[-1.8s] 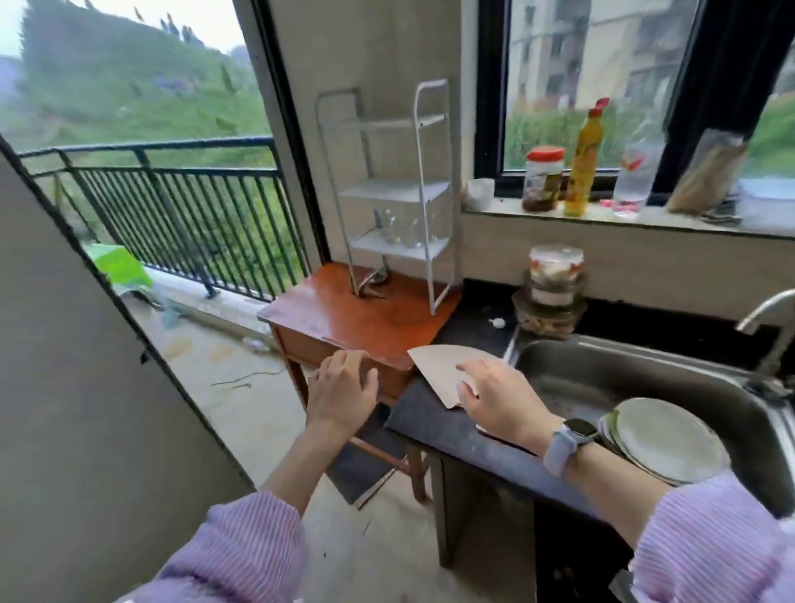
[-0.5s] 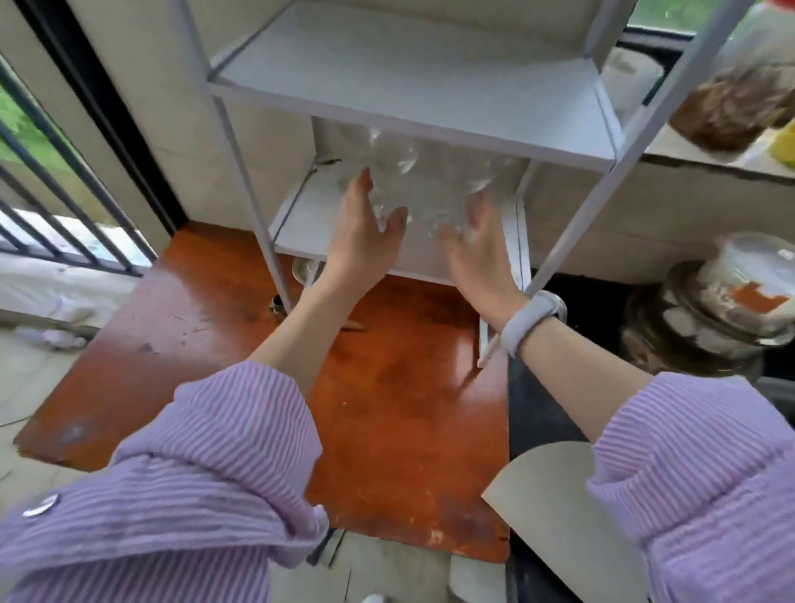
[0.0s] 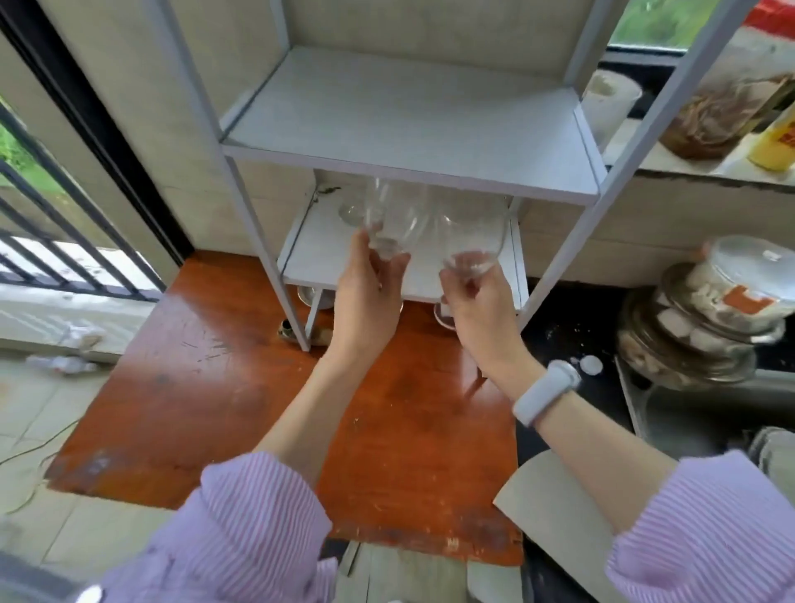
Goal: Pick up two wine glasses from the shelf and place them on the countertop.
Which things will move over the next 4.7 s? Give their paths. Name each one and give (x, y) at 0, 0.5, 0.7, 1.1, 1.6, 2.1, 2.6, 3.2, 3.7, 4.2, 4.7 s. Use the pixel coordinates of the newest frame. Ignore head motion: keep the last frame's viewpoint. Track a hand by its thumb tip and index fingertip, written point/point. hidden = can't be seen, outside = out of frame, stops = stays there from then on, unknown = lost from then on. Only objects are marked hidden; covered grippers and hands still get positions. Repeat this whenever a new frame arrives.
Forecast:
clear wine glass: (393, 226) (520, 450) (735, 554) outside hidden hidden hidden hidden hidden hidden hidden
clear wine glass: (471, 245) (603, 465) outside hidden hidden hidden hidden hidden hidden hidden hidden
left hand: (402, 247)/(387, 221) (550, 485)/(542, 477) outside/(755, 589) unknown
right hand: (439, 262)/(444, 258) (568, 490)/(582, 507) outside unknown

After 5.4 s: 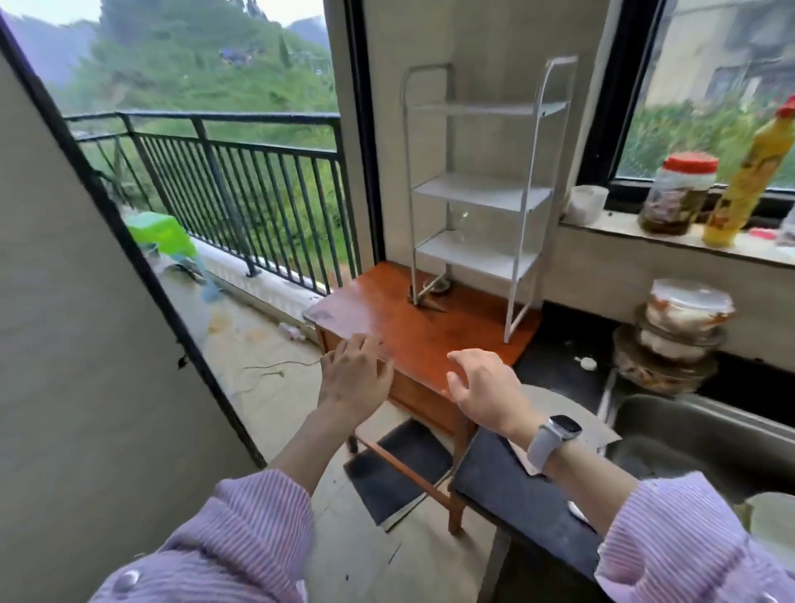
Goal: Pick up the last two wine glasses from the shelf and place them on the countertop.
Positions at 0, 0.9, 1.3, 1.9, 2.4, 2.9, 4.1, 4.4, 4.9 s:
clear wine glass: (462, 225) (462, 225) (461, 220) (452, 248) (597, 371) hidden hidden hidden hidden
clear wine glass: hidden (502, 229) (507, 229) (480, 249) (621, 395) hidden hidden hidden hidden
left hand: (391, 354)/(383, 335) (454, 240)/(445, 226) (473, 229)/(456, 212) (463, 253)/(455, 244) (601, 394)/(603, 374) unknown
right hand: (449, 367)/(449, 349) (474, 245)/(494, 239) (497, 230)/(519, 228) (465, 257)/(488, 253) (584, 399)/(620, 400) unknown

